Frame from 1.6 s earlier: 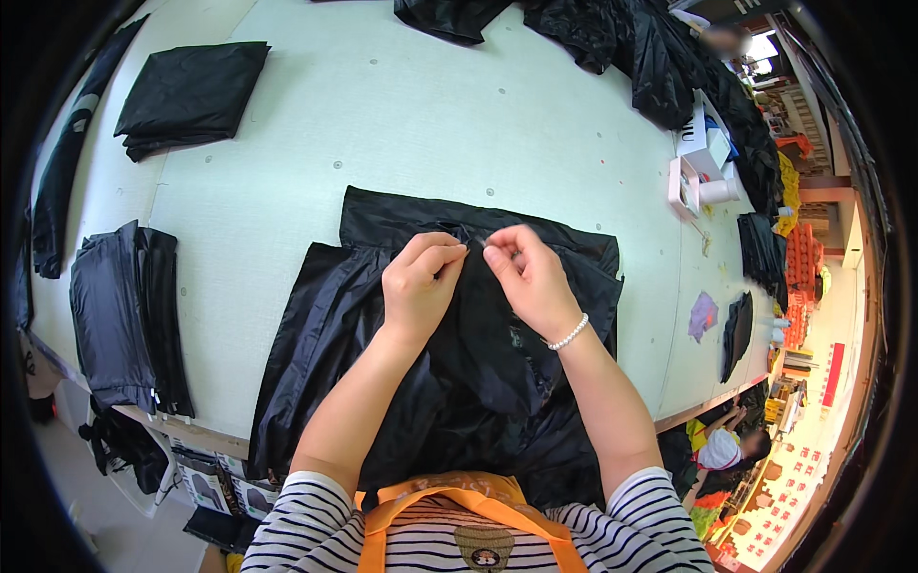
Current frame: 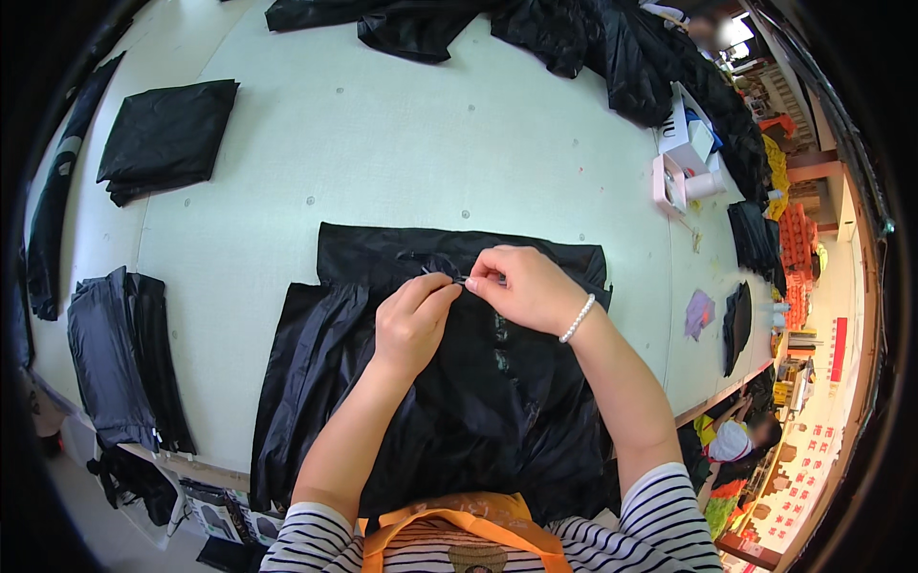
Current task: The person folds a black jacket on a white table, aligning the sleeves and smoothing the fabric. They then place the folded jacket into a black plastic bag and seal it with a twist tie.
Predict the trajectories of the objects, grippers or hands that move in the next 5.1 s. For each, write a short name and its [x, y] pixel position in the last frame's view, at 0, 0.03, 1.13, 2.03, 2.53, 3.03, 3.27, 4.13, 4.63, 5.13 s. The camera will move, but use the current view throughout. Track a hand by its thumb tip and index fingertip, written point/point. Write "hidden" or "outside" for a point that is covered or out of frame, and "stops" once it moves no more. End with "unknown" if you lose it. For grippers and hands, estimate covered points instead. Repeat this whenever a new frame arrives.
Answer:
pink thread snips: [476, 279] [475, 280] [486, 289] [490, 280] [477, 285] [607, 332] hidden hidden hidden hidden
left hand: [446, 293]/[454, 287] [446, 292]/[455, 286] [451, 298]/[458, 292] [454, 303]/[458, 300] [456, 310]/[461, 298] [342, 340]/[325, 332] [457, 447]/[454, 426] [508, 418]/[514, 432] [426, 370]/[420, 339] [500, 389]/[502, 373]
right hand: [471, 284]/[486, 286] [471, 283]/[485, 284] [479, 289]/[483, 290] [480, 286]/[485, 285] [475, 295]/[476, 288] [560, 336]/[561, 337] [527, 428]/[514, 424] [478, 391]/[479, 397] [583, 379]/[580, 368] [595, 312]/[596, 313]

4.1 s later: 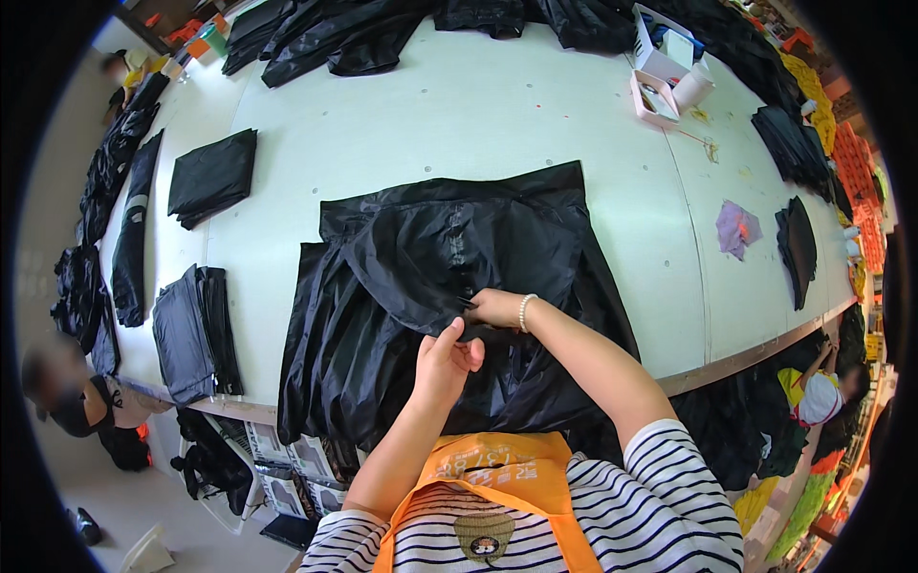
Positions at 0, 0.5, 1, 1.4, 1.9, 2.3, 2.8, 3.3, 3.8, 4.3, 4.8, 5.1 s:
pink thread snips: hidden hidden hidden hidden hidden hidden hidden hidden hidden [651, 234] [678, 262] [678, 262]
left hand: [455, 320]/[466, 336] [393, 290]/[380, 262] [456, 299]/[445, 278] [447, 311]/[451, 299] [396, 239]/[390, 241] [440, 256]/[426, 252] [439, 240]/[428, 243] [448, 245]/[437, 232] [414, 302]/[387, 275] [346, 281]/[346, 280] [352, 268]/[355, 267] [365, 253]/[354, 237]
right hand: [460, 317]/[469, 326] [571, 297]/[561, 283] [567, 225]/[572, 227] [592, 192]/[595, 191] [461, 338]/[471, 333] [476, 340]/[474, 330] [465, 318]/[473, 312] [511, 309]/[506, 302] [560, 243]/[568, 239] [637, 233]/[652, 235] [564, 242]/[572, 249] [496, 238]/[489, 215]

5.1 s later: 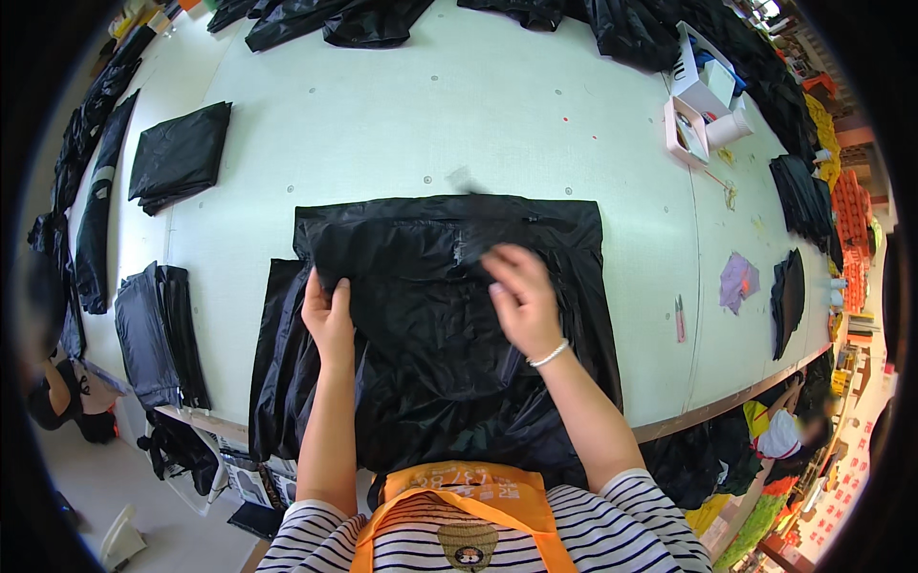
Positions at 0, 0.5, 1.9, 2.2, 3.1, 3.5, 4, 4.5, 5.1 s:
left hand: [347, 280]/[334, 258] [453, 320]/[462, 283] [445, 308]/[446, 291] [446, 276]/[443, 256] [438, 233]/[437, 219] [446, 206]/[443, 200] [434, 228]/[450, 207] [475, 242]/[472, 214] [526, 234]/[512, 220]
right hand: [503, 284]/[499, 257] [478, 371]/[472, 321] [458, 291]/[467, 288] [461, 272]/[463, 270] [463, 252]/[463, 247] [462, 258]/[463, 242] [455, 213]/[469, 211] [483, 219]/[486, 198] [534, 222]/[536, 217]

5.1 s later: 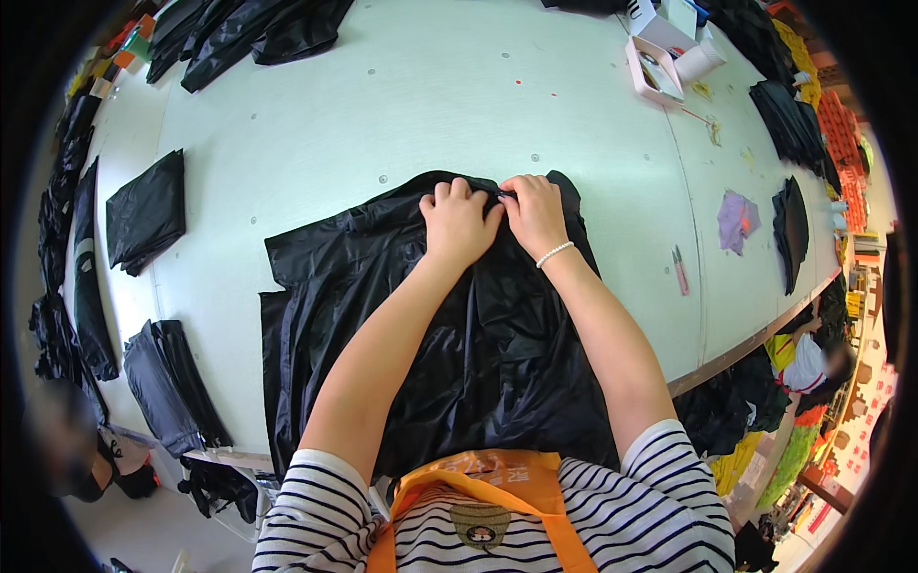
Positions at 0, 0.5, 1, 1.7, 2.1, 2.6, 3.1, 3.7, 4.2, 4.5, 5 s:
black hooded jacket: [452, 327] [451, 325] [455, 327] [441, 335] [437, 336] [429, 337] [440, 334] [435, 334] [440, 339] [431, 356] [359, 404]
pink thread snips: [681, 271] [681, 271] [681, 271] [681, 271] [681, 271] [681, 271] [681, 271] [681, 271] [667, 267] [558, 264] [409, 313]
left hand: [498, 212]/[480, 201] [487, 195]/[477, 202] [480, 192]/[466, 198] [386, 217]/[386, 211] [359, 235]/[353, 232] [341, 236]/[339, 230] [415, 222]/[404, 222] [315, 251]/[295, 248] [290, 297]/[293, 306] [313, 306]/[309, 308] [281, 336]/[280, 325]
right hand: [504, 198]/[504, 192] [509, 197]/[514, 195] [509, 196]/[511, 193] [422, 233]/[414, 219] [395, 242]/[375, 230] [407, 236]/[395, 223] [440, 224]/[438, 213] [481, 214]/[488, 200] [665, 267]/[672, 263] [558, 249]/[559, 250] [278, 324]/[264, 321]

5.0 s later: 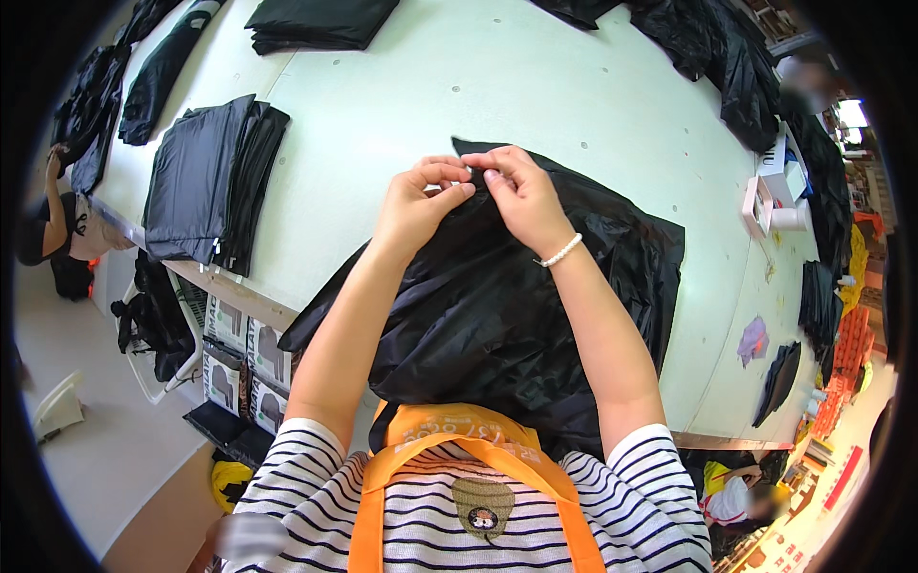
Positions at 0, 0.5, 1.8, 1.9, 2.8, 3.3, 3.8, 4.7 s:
black hooded jacket: [502, 294] [482, 289] [476, 288] [476, 288] [475, 290] [475, 292] [481, 296] [479, 306]
pink thread snips: [624, 240] [484, 158] [479, 163] [477, 162] [472, 169] [473, 175] [497, 134] [483, 187]
left hand: [467, 188]/[466, 180] [469, 187]/[470, 182] [462, 190]/[467, 182] [462, 190]/[467, 182] [458, 186]/[460, 180] [462, 193]/[465, 184] [467, 208]/[464, 197] [475, 214]/[472, 204]
right hand: [486, 175]/[471, 163] [477, 176]/[485, 167] [470, 184]/[477, 169] [470, 182]/[477, 168] [480, 190]/[492, 178] [481, 194]/[490, 183] [490, 167]/[500, 170] [507, 194]/[510, 195]

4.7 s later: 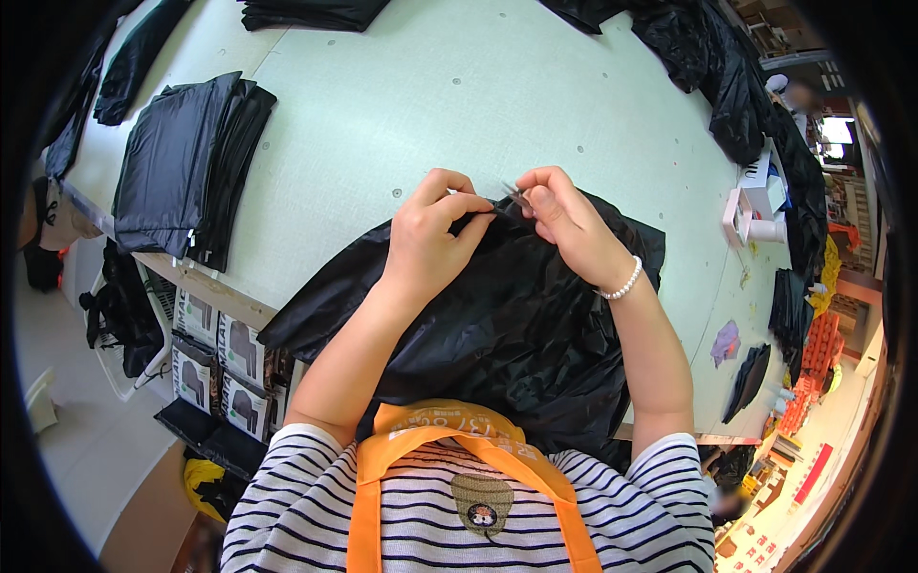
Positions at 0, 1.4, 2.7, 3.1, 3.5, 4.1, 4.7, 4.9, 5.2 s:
black hooded jacket: [485, 312] [489, 316] [587, 318] [650, 330] [652, 327] stops
pink thread snips: [522, 199] [518, 198] [672, 281] [714, 292] [711, 281] [702, 289] [704, 276] [687, 290] [690, 298]
left hand: [484, 217]/[483, 207] [483, 229]/[478, 234] [654, 266]/[668, 232] [698, 277]/[684, 268] [687, 277]/[683, 271] [678, 281]/[680, 276] [670, 282]/[679, 276] [673, 284]/[683, 277] [672, 283]/[686, 278]
right hand: [521, 199]/[521, 200] [496, 212]/[499, 213] [656, 274]/[657, 269] [702, 290]/[699, 279] [708, 276]/[697, 278] [694, 292]/[689, 293] [704, 277]/[689, 281] [692, 293]/[680, 296] [693, 295]/[685, 300]

